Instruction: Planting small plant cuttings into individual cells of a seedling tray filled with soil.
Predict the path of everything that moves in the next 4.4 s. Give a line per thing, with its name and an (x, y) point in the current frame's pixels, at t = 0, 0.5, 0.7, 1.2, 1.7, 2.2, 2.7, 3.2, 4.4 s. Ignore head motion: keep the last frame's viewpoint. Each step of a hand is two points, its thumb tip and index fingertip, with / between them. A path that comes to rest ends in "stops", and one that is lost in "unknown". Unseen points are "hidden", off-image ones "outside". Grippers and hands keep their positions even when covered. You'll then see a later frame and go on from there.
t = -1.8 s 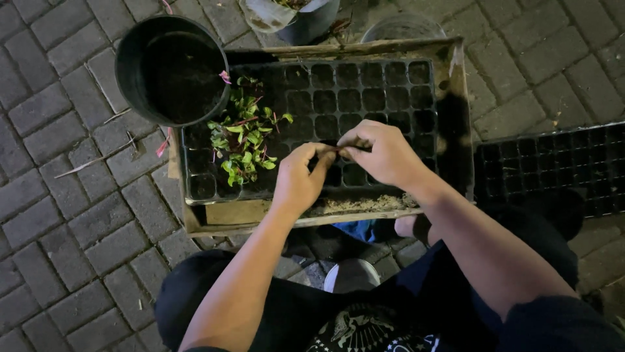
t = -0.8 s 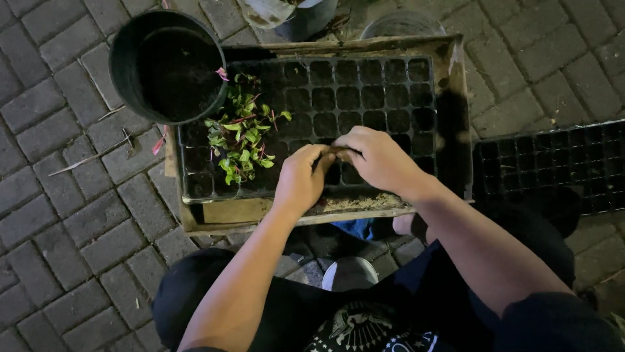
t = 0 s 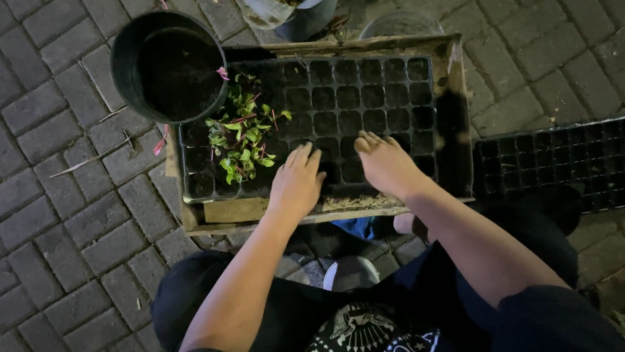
small red-stemmed plant cutting: hidden hidden hidden (326, 157) (322, 160) (318, 162) (316, 166) hidden (320, 164)
left hand: (323, 175)/(318, 153) (322, 177)/(316, 155) (326, 171)/(323, 156) (314, 165)/(311, 162) (306, 181)/(308, 177) (305, 184)/(306, 172) (301, 180)/(306, 175) (297, 178)/(303, 173) (313, 174)/(309, 170)
right hand: (368, 156)/(360, 148) (372, 174)/(362, 161) (359, 155)/(358, 154) (344, 154)/(345, 153) (306, 110)/(306, 101) (289, 125)/(285, 110) (286, 117)/(276, 111) (342, 113)/(342, 106) (345, 174)/(338, 150)

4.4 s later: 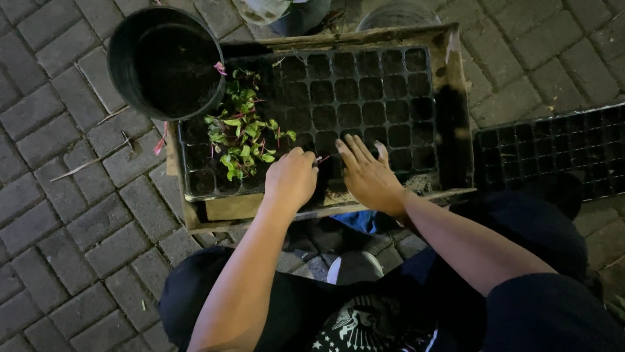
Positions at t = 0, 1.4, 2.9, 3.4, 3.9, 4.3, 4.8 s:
small red-stemmed plant cutting: (322, 159) hidden hidden hidden (330, 135) (327, 139) (322, 143)
left hand: (315, 170)/(311, 167) (304, 165)/(300, 169) (319, 161)/(314, 130) (324, 146)/(309, 128) (331, 143)/(327, 127) (314, 148)/(309, 148) (303, 151)/(312, 140)
right hand: (347, 169)/(339, 145) (346, 171)/(346, 160) (345, 159)/(344, 151) (334, 155)/(336, 151) (332, 142)/(337, 138) (318, 129)/(322, 102) (335, 126)/(339, 110)

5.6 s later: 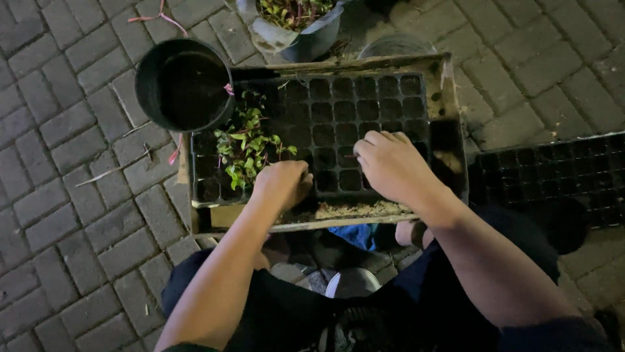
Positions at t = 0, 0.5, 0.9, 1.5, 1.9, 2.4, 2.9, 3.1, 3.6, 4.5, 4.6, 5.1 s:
small red-stemmed plant cutting: (354, 156) (357, 157) (353, 155) (352, 159) hidden hidden hidden hidden (351, 166) (352, 141) (353, 138) (354, 122)
left hand: (309, 182)/(302, 178) (289, 158)/(288, 148) (271, 137)/(271, 131) (288, 152)/(288, 137) (292, 157)/(286, 134) (296, 154)/(289, 136) (290, 157)/(282, 138) (284, 157)/(284, 140) (286, 152)/(285, 146) (337, 179)/(341, 170) (337, 180)/(339, 161) (325, 149)/(323, 140)
right hand: (359, 159)/(361, 156) (369, 157)/(369, 156) (363, 153)/(365, 154) (362, 160)/(366, 161) (359, 162)/(359, 160) (360, 163)/(359, 161) (358, 167)/(358, 166) (359, 167)/(358, 165) (360, 164)/(360, 164) (367, 151)/(374, 152) (368, 146)/(374, 150) (364, 129)/(360, 120)

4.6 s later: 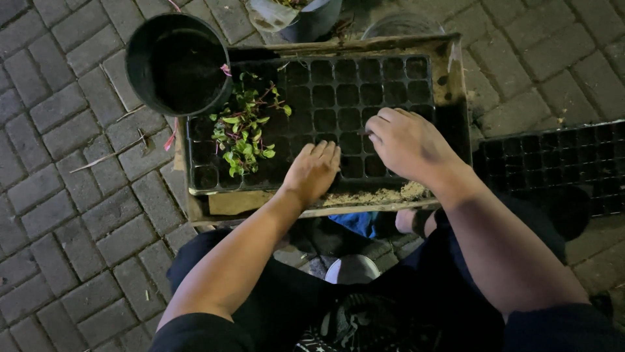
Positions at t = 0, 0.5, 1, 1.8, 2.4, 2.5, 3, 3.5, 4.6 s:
small red-stemmed plant cutting: (354, 125) (356, 109) (318, 116) hidden hidden hidden hidden hidden hidden
left hand: (337, 169)/(339, 150) (326, 137)/(324, 128) (312, 118)/(313, 114) (256, 101)/(258, 100) (266, 103)/(268, 104) (267, 105)/(268, 104) (271, 106)/(270, 105) (279, 111)/(279, 112) (268, 114)/(266, 112)
right hand: (370, 134)/(376, 138) (367, 116)/(363, 106) (319, 129)/(324, 121) (307, 134)/(306, 119) (297, 137)/(295, 124) (298, 134)/(296, 128) (289, 136)/(294, 131) (369, 133)/(373, 126) (291, 146)/(292, 128)

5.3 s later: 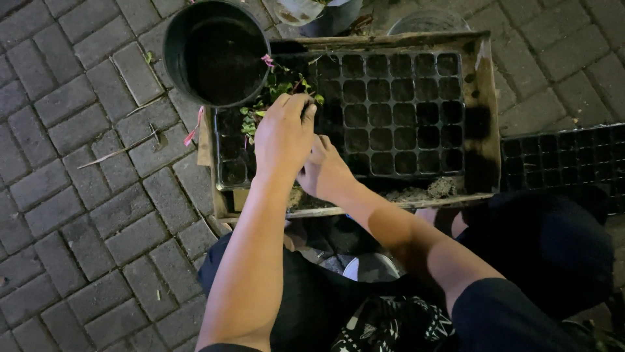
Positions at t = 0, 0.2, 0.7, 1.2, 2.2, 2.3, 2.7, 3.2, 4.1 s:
left hand: (311, 106)/(309, 105) (312, 108)/(308, 105) (311, 105)/(308, 105) (311, 107)/(308, 106) (315, 112)/(311, 109) (311, 111)/(307, 109) (294, 104)/(292, 103) (310, 109)/(307, 108) (309, 110)/(306, 109)
right hand: (294, 164)/(293, 150) (294, 164)/(292, 137) (296, 172)/(298, 158) (311, 167)/(314, 169) (398, 135)/(401, 127) (398, 131)/(402, 129) (313, 123)/(312, 105) (390, 142)/(411, 122) (371, 148)/(386, 130)

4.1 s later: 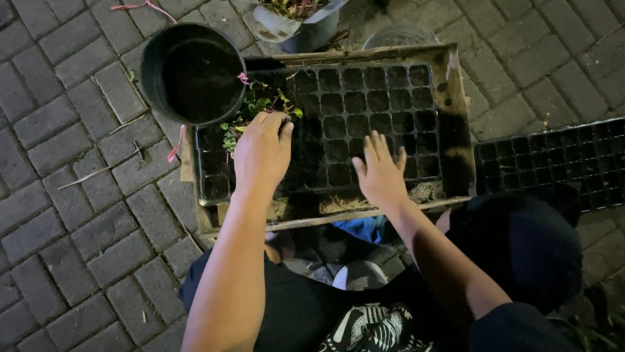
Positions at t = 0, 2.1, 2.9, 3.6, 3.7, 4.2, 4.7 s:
right hand: (352, 157)/(367, 139) (399, 232)/(393, 202) (313, 174)/(313, 155) (316, 168)/(312, 167) (320, 162)/(318, 158) (344, 146)/(342, 138) (349, 166)/(343, 161)

